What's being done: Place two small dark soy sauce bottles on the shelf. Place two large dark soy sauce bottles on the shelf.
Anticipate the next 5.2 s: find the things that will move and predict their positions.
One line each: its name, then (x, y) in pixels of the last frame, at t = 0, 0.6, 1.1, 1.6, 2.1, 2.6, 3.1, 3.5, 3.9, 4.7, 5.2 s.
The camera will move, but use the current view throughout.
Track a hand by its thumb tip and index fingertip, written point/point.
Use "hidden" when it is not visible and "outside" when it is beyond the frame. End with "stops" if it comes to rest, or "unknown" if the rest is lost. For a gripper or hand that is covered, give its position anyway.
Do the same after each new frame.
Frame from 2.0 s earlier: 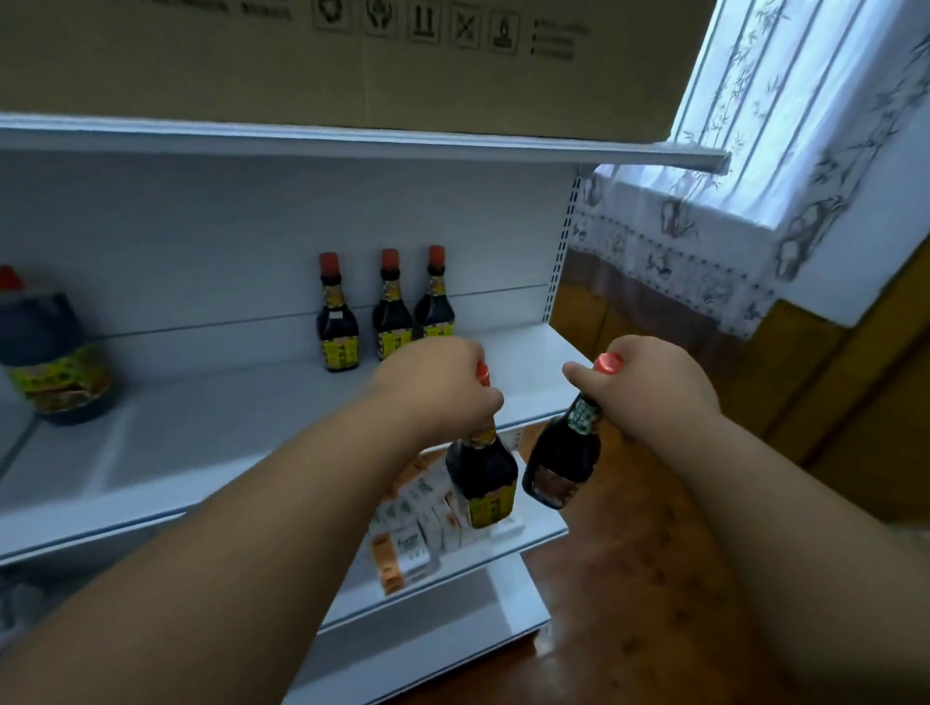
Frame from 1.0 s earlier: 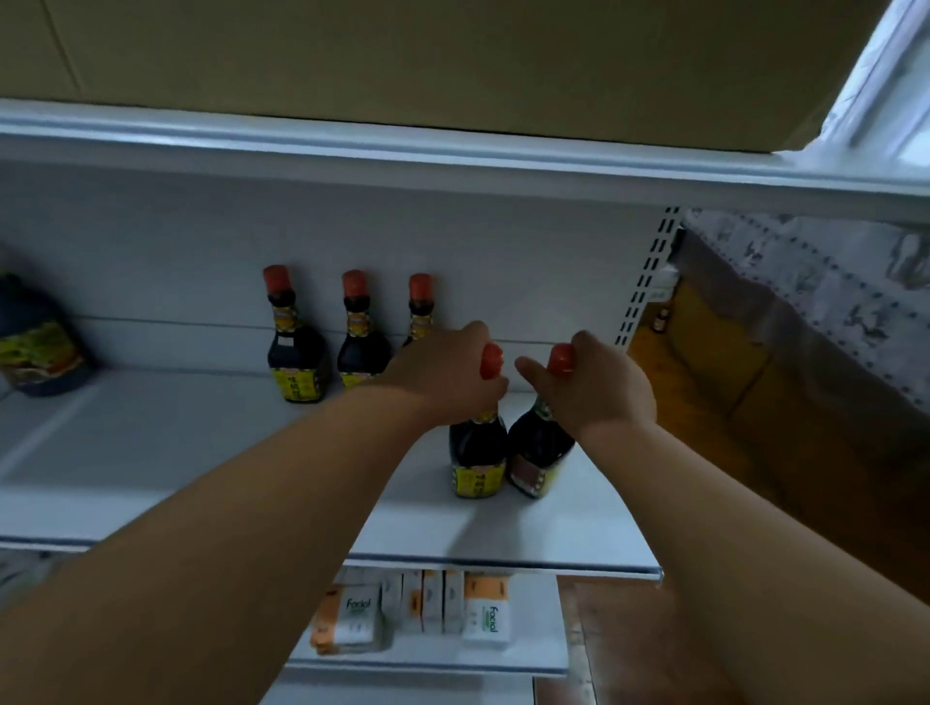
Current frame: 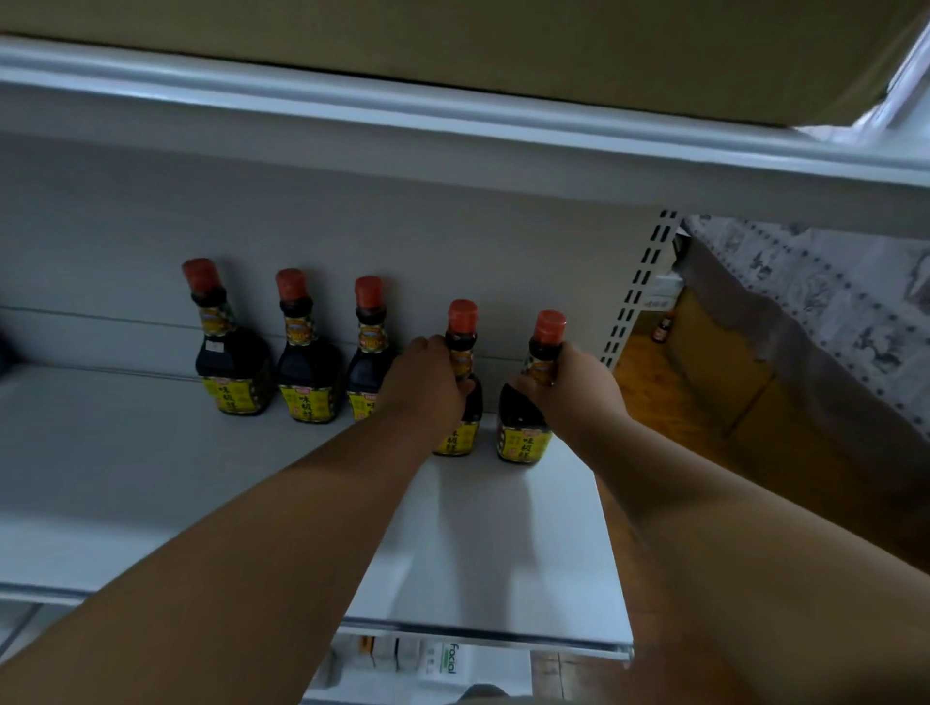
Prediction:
small soy sauce bottle with red cap: (461, 395) (460, 380) (460, 370) (457, 377) stops
small soy sauce bottle with red cap: (527, 406) (529, 391) (529, 381) stops
left hand: (469, 377)/(443, 356) (478, 403)/(424, 381) (476, 391)/(427, 377) (463, 435)/(423, 412) (422, 507)/(393, 473) outside unknown
right hand: (515, 377)/(539, 367) (506, 412)/(540, 383) (510, 401)/(545, 375) (509, 420)/(548, 395) (467, 482)/(497, 452) outside/(199, 622) unknown

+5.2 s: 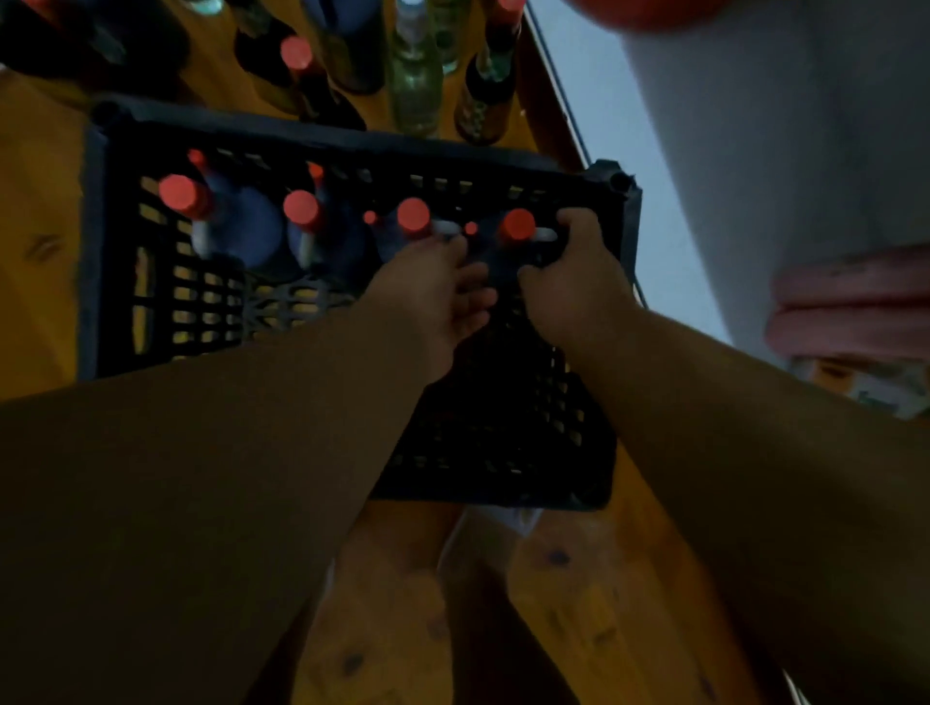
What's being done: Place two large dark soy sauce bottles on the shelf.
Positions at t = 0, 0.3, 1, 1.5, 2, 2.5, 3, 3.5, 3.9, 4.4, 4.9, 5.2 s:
large soy sauce jug with handle: (408, 237) (409, 243) (377, 294) hidden hidden hidden hidden hidden hidden hidden hidden hidden
large soy sauce jug with handle: (509, 244) (504, 255) (535, 266) hidden hidden hidden hidden hidden hidden hidden hidden hidden
left hand: (455, 243)/(460, 244) (459, 233)/(475, 242) (342, 226)/(363, 302) unknown
right hand: (527, 264)/(550, 213) (514, 263)/(529, 252) (575, 233)/(625, 300) unknown

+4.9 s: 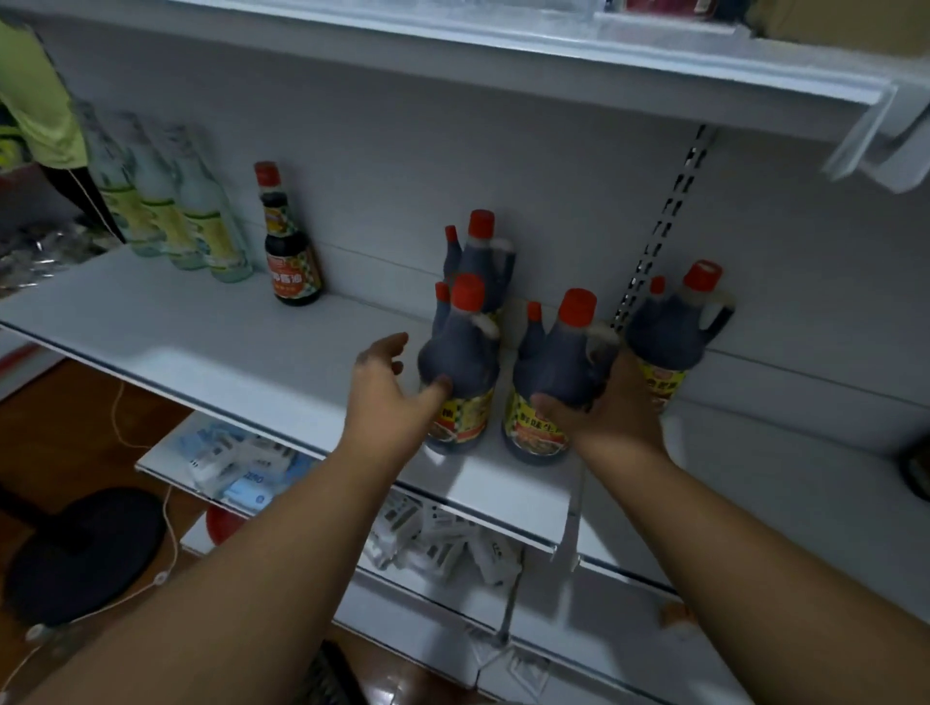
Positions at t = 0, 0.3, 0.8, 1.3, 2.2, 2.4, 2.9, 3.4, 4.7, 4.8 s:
large soy sauce jug with handle: (459, 372) (469, 367) (469, 349) (468, 348) (459, 338) (454, 333) (452, 336) (443, 349) stops
large soy sauce jug with handle: (554, 381) (549, 370) (557, 327) (559, 318) stops
left hand: (449, 376)/(405, 334) (474, 407)/(450, 340) (471, 383)/(452, 334) (471, 382)/(448, 333) (466, 376)/(430, 329) (459, 374)/(420, 322) (451, 377)/(415, 324) (436, 405)/(388, 353) outside outside
right hand: (532, 397)/(582, 358) (526, 384)/(580, 345) (542, 335)/(600, 298) (539, 338)/(576, 323) (469, 352)/(481, 354) (469, 341)/(477, 348) (467, 344)/(476, 344) (455, 375)/(464, 382) outside outside

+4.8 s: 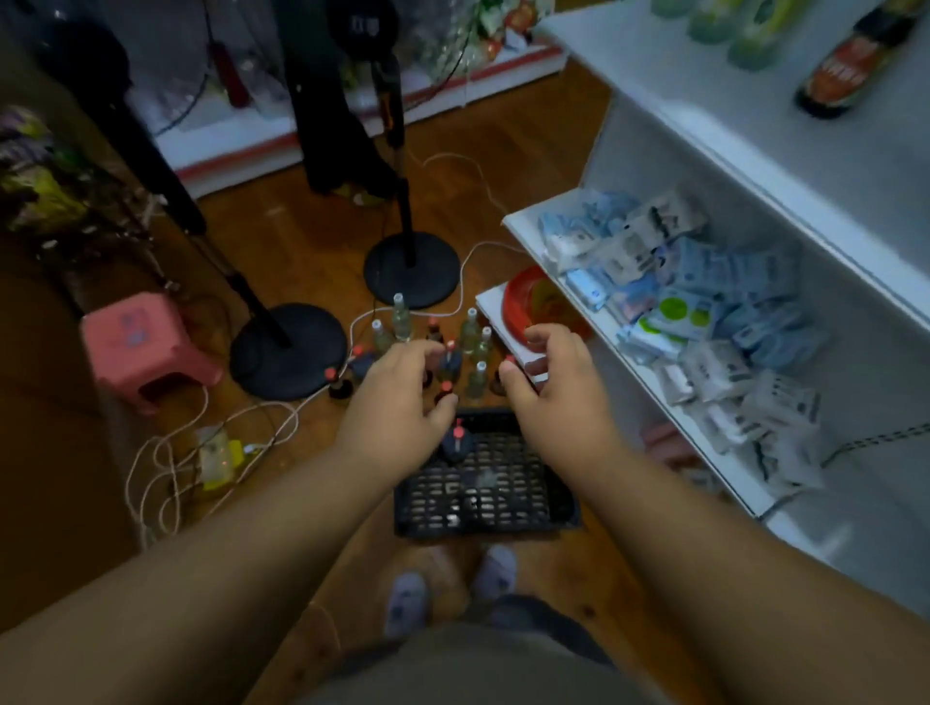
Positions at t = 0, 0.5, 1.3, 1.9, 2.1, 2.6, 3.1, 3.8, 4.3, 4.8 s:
large soy sauce jug with handle: hidden (416, 405) (423, 439) (429, 404) (432, 360) (527, 305) outside outside outside outside
large soy sauce jug with handle: (458, 442) (458, 442) (455, 438) (488, 406) (508, 354) (663, 382) outside outside outside outside
left hand: (458, 392)/(443, 342) (417, 420)/(416, 395) (433, 446)/(435, 447) (426, 392)/(424, 412) (427, 328)/(420, 366) (583, 213)/(587, 253) outside unknown
right hand: (503, 361)/(523, 329) (446, 392)/(457, 380) (449, 442)/(446, 446) (490, 393)/(502, 406) (520, 332)/(522, 362) (816, 301)/(763, 398) unknown

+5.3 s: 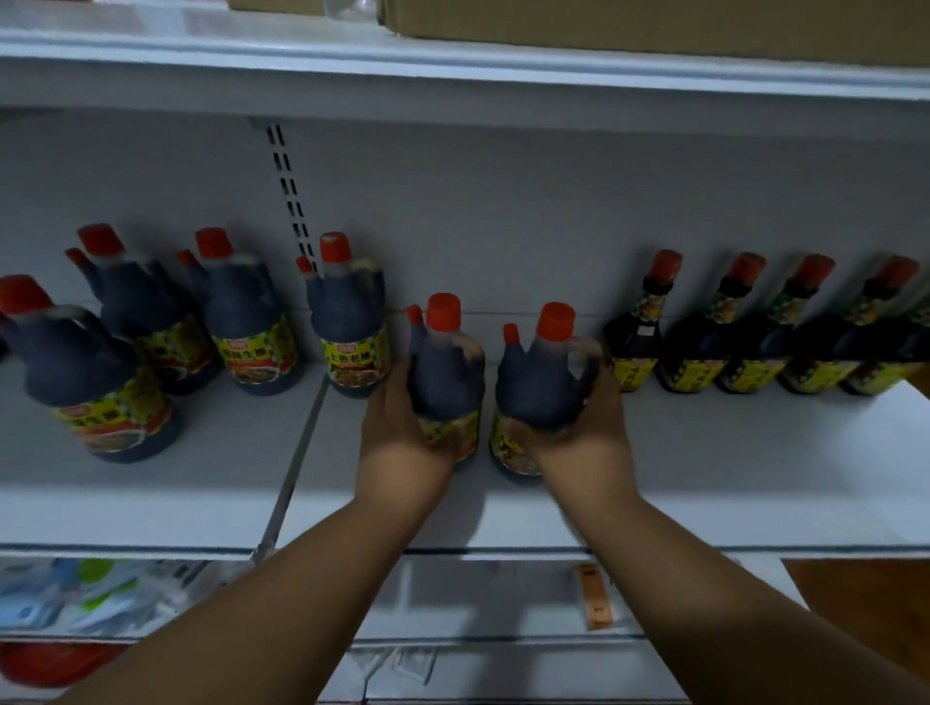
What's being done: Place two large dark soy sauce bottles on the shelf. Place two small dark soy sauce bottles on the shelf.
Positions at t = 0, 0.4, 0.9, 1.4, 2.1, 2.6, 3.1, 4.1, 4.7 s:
large soy sauce jug with handle: (445, 384) (455, 343) (450, 318) (449, 312) (446, 325) stops
large soy sauce jug with handle: (538, 392) (537, 358) (536, 328) (532, 318) (533, 326) stops
left hand: (469, 423)/(430, 369) (486, 391)/(420, 341) (480, 362)/(411, 318) (474, 356)/(410, 318) (458, 402)/(400, 374) (466, 497)/(404, 452) outside unknown
right hand: (495, 410)/(546, 374) (509, 385)/(556, 348) (509, 357)/(539, 331) (510, 345)/(543, 321) (502, 380)/(543, 372) (490, 467)/(528, 427) outside/(331, 690) unknown

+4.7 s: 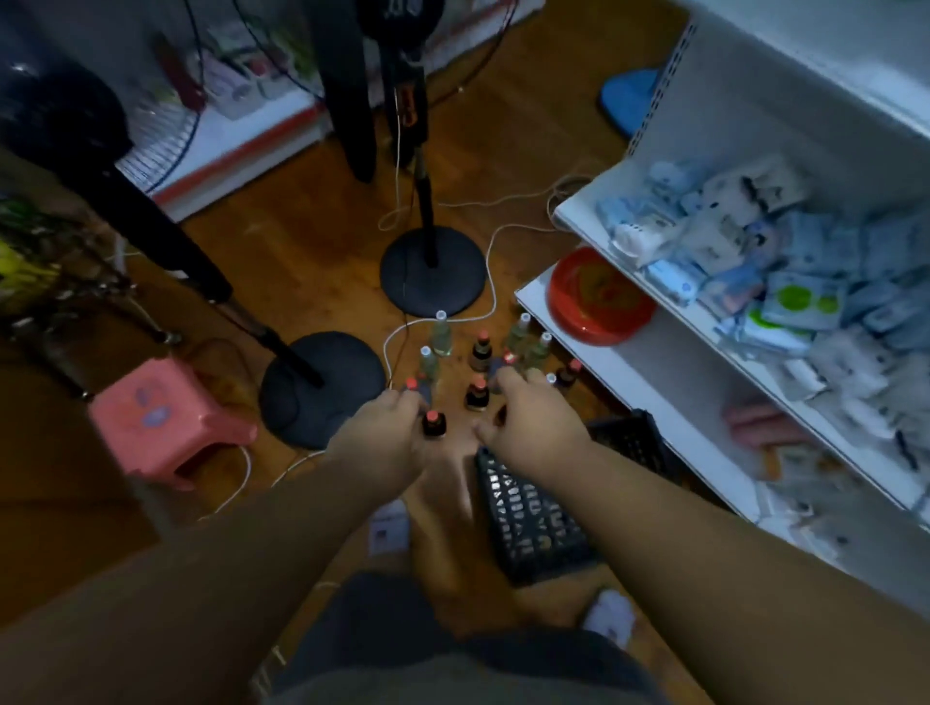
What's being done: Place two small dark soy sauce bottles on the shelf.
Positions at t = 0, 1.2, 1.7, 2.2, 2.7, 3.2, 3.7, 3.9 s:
small soy sauce bottle with red cap: hidden hidden (382, 443) (437, 425) outside outside hidden hidden
small soy sauce bottle with red cap: (434, 424) (427, 418) (426, 440) (544, 467) outside hidden hidden hidden
right hand: (473, 422)/(493, 383) (422, 412)/(420, 420) (420, 446)/(421, 453) (528, 513)/(529, 534) outside unknown

